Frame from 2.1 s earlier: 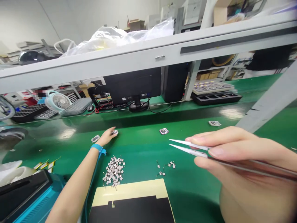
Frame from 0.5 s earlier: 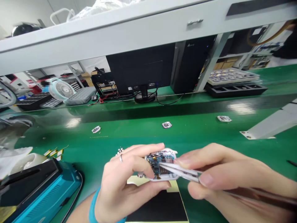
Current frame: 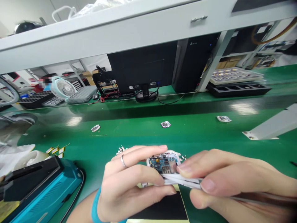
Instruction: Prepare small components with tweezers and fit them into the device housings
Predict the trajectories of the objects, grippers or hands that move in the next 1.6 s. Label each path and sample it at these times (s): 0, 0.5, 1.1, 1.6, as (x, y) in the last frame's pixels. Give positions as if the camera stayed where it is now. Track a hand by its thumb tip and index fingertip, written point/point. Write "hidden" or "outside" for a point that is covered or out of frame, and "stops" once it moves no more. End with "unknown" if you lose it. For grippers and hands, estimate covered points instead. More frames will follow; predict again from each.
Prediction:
white-tipped metal tweezers: (200, 184) (205, 199) (202, 205) (204, 207)
white device housing with circuit board: (164, 167) (164, 174) (165, 178) (166, 179)
left hand: (171, 188)/(162, 184) (175, 205)/(162, 181) (180, 210)/(163, 182) (189, 220)/(164, 181)
right hand: (196, 202)/(205, 199) (216, 222)/(203, 210) outside/(208, 220) outside/(216, 222)

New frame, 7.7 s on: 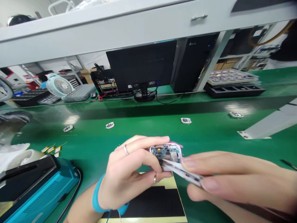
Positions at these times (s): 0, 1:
left hand: (167, 171)/(158, 174) (168, 177)/(164, 178)
right hand: (209, 212)/(204, 196) (193, 197)/(202, 191)

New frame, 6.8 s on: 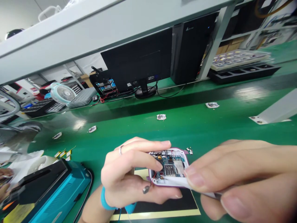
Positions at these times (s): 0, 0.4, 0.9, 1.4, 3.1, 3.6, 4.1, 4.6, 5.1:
white-tipped metal tweezers: (204, 191) hidden hidden (207, 193) hidden hidden hidden (221, 153) hidden
pink-edged device housing with circuit board: (169, 167) (169, 168) (169, 170) (169, 170) hidden (127, 124) stops
white device housing with circuit board: (161, 117) (161, 117) (161, 117) (161, 117) (161, 117) (140, 130) (152, 135) (166, 152) (170, 162)
left hand: (181, 197)/(162, 169) (181, 197)/(162, 169) (183, 201)/(162, 169) (178, 196)/(162, 171) (144, 125)/(144, 116) (151, 123)/(149, 114) (158, 142)/(151, 109) (170, 170)/(160, 131) (175, 185)/(168, 185)

